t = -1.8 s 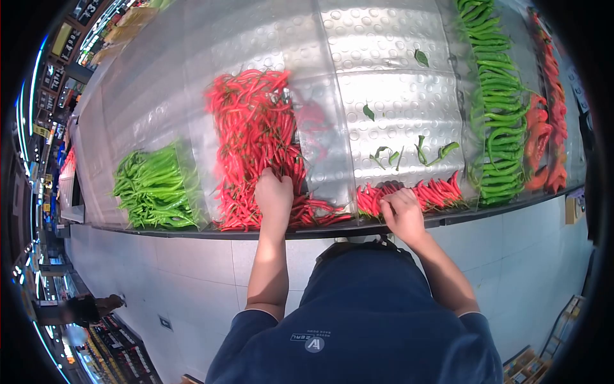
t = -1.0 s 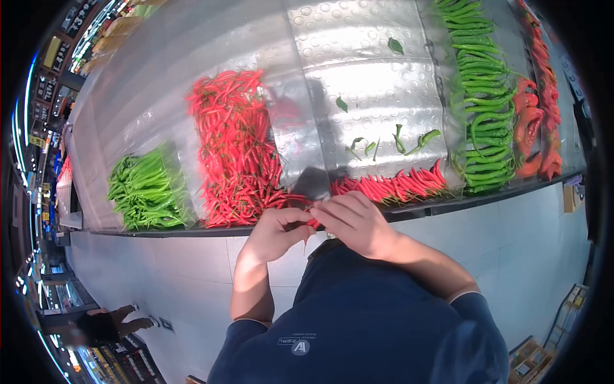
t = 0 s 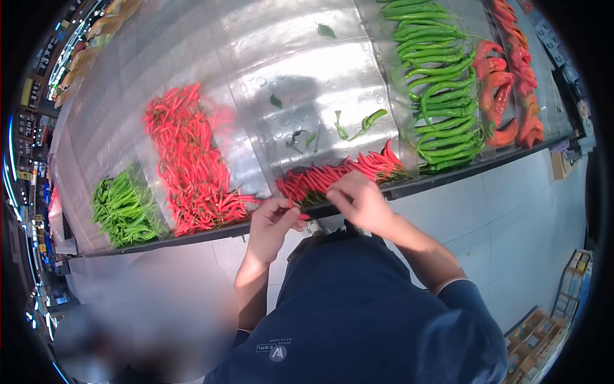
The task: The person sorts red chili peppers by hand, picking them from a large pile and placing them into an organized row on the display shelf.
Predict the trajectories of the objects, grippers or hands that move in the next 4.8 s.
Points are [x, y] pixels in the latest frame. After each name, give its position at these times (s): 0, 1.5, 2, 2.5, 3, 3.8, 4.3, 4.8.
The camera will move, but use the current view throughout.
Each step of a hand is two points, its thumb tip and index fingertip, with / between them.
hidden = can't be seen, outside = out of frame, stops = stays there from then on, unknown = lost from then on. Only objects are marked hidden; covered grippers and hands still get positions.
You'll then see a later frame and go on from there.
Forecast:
red chili pepper: hidden [209, 203] [249, 210] [345, 171] hidden hidden hidden hidden
red chili pepper: hidden hidden hidden hidden hidden [201, 177] [270, 178] [325, 170]
left hand: [296, 210]/[299, 207] [216, 207]/[207, 207] [242, 214]/[245, 206] [266, 204]/[267, 204] [232, 200]/[232, 201] [204, 178]/[200, 176] [277, 188]/[262, 175] [331, 171]/[321, 173]
right hand: [333, 196]/[336, 195] [331, 190]/[330, 189] [304, 214]/[294, 198] [348, 176]/[352, 172] [351, 185]/[354, 177] [353, 174]/[354, 173] [352, 177]/[352, 174] [352, 181]/[354, 177]

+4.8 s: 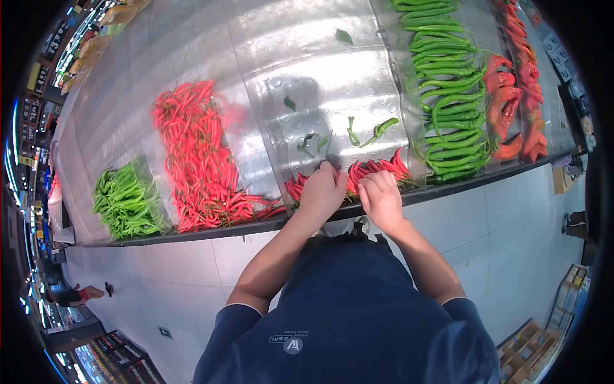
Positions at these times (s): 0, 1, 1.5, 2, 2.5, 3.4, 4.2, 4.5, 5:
red chili pepper: hidden hidden hidden hidden hidden [307, 228] [389, 178] hidden hidden
red chili pepper: hidden hidden hidden hidden hidden hidden [315, 210] [345, 224] [375, 200]
left hand: [342, 176]/[331, 177] [261, 194]/[251, 184] [318, 191]/[308, 185] [222, 193]/[216, 191] [199, 196]/[195, 198] [294, 220]/[295, 218] [307, 219]/[315, 207] [337, 225]/[340, 213] [335, 227]/[338, 221]
right hand: [362, 187]/[364, 184] [349, 201]/[350, 178] [351, 201]/[351, 178] [352, 199]/[349, 178] [351, 198]/[351, 177] [321, 242]/[312, 224] [385, 186]/[387, 179] [353, 229]/[349, 209] [376, 194]/[380, 192]

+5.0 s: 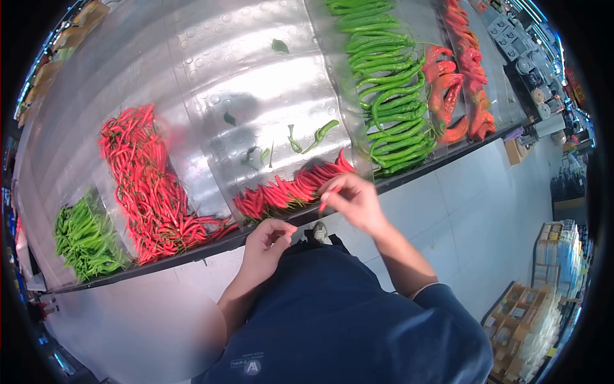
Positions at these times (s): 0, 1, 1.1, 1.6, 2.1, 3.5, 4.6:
red chili pepper: hidden hidden hidden [144, 222] [246, 206] hidden hidden
red chili pepper: hidden hidden hidden hidden hidden [166, 207] [237, 203]
left hand: [289, 236]/[291, 229] [176, 223]/[172, 224] [176, 221]/[172, 223] [153, 225]/[151, 226] [232, 234]/[232, 225] [162, 214]/[163, 211] [205, 243]/[207, 237]
right hand: [324, 197]/[328, 194] [323, 167]/[323, 164] [326, 167]/[327, 163] [289, 187]/[288, 184] [248, 223]/[253, 215] [243, 208]/[251, 213] [246, 212]/[249, 204]

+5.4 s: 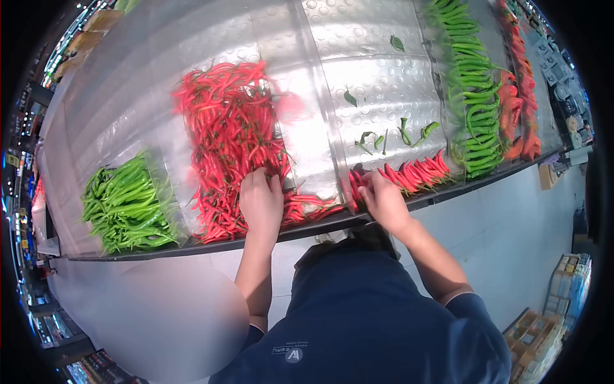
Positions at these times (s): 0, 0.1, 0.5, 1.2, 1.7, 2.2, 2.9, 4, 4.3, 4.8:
red chili pepper: hidden hidden [263, 175] [374, 173] hidden hidden hidden hidden hidden hidden
red chili pepper: hidden hidden hidden hidden [278, 188] [362, 202] [384, 182] hidden hidden hidden
red chili pepper: hidden hidden hidden hidden hidden hidden hidden [279, 169] [359, 195] [384, 177]
left hand: [275, 177]/[267, 172] [278, 170]/[267, 166] [268, 173]/[261, 174] [292, 187]/[284, 181] [276, 201]/[272, 194] [359, 224]/[351, 215] [336, 211]/[331, 200] [291, 167]/[285, 173] [352, 224]/[344, 226] [284, 187]/[277, 184]
right hand: [362, 190]/[368, 181] [361, 191]/[366, 184] [371, 191]/[372, 189] [378, 185]/[385, 182] [369, 194]/[379, 194] [361, 211]/[357, 203] [391, 194]/[395, 193] [384, 195]/[386, 197] [365, 210]/[358, 212] [388, 182]/[395, 180]

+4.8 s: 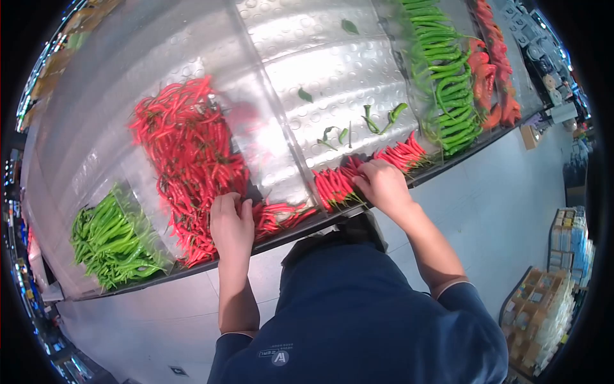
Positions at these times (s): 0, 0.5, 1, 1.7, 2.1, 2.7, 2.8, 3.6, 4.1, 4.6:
red chili pepper: hidden hidden [282, 201] [360, 173] hidden hidden hidden hidden hidden hidden
red chili pepper: hidden hidden hidden hidden hidden [319, 208] [325, 211] [376, 163] hidden hidden
curved red chili pepper: hidden hidden hidden hidden hidden hidden hidden hidden [236, 204] [240, 235]
left hand: [250, 202]/[242, 200] [233, 184]/[229, 189] [278, 232]/[274, 233] [244, 215]/[238, 210] [258, 214]/[252, 204] [312, 248]/[327, 213] [318, 248]/[334, 213] [262, 215]/[257, 205] [238, 208]/[235, 201] [214, 221]/[225, 211]
right hand: [357, 178]/[365, 174] [357, 181]/[362, 181] [316, 226]/[310, 212] [362, 179]/[367, 177] [363, 178]/[367, 173] [323, 231]/[321, 209] [328, 225]/[324, 208] [375, 169]/[380, 170] [295, 217]/[291, 209] [279, 216]/[282, 208]

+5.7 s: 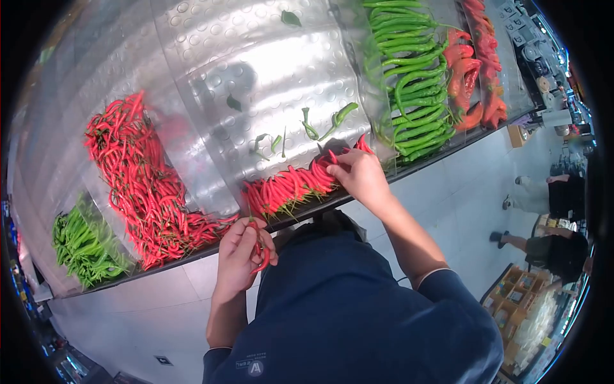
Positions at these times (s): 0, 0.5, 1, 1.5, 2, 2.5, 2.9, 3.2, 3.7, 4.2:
curved red chili pepper: [264, 260] [304, 236] [333, 213] [358, 160] hidden hidden hidden hidden hidden hidden
red chili pepper: [257, 246] [274, 235] [290, 223] [307, 212] [296, 217] [328, 206] hidden hidden hidden hidden
left hand: [249, 225]/[265, 223] [281, 205]/[291, 204] [305, 191]/[305, 190] [296, 190]/[299, 189] [283, 194]/[285, 197] [328, 188]/[319, 177] [325, 176]/[320, 171] [330, 186]/[326, 178] [227, 216]/[225, 211] [158, 196]/[149, 198]
right hand: [332, 167]/[338, 158] [341, 173]/[345, 170] [343, 206]/[341, 204] [363, 163]/[362, 155] [327, 182]/[326, 167] [350, 184]/[337, 169] [355, 172]/[357, 166] [346, 174]/[354, 170] [358, 174]/[356, 164] [306, 203]/[307, 198]

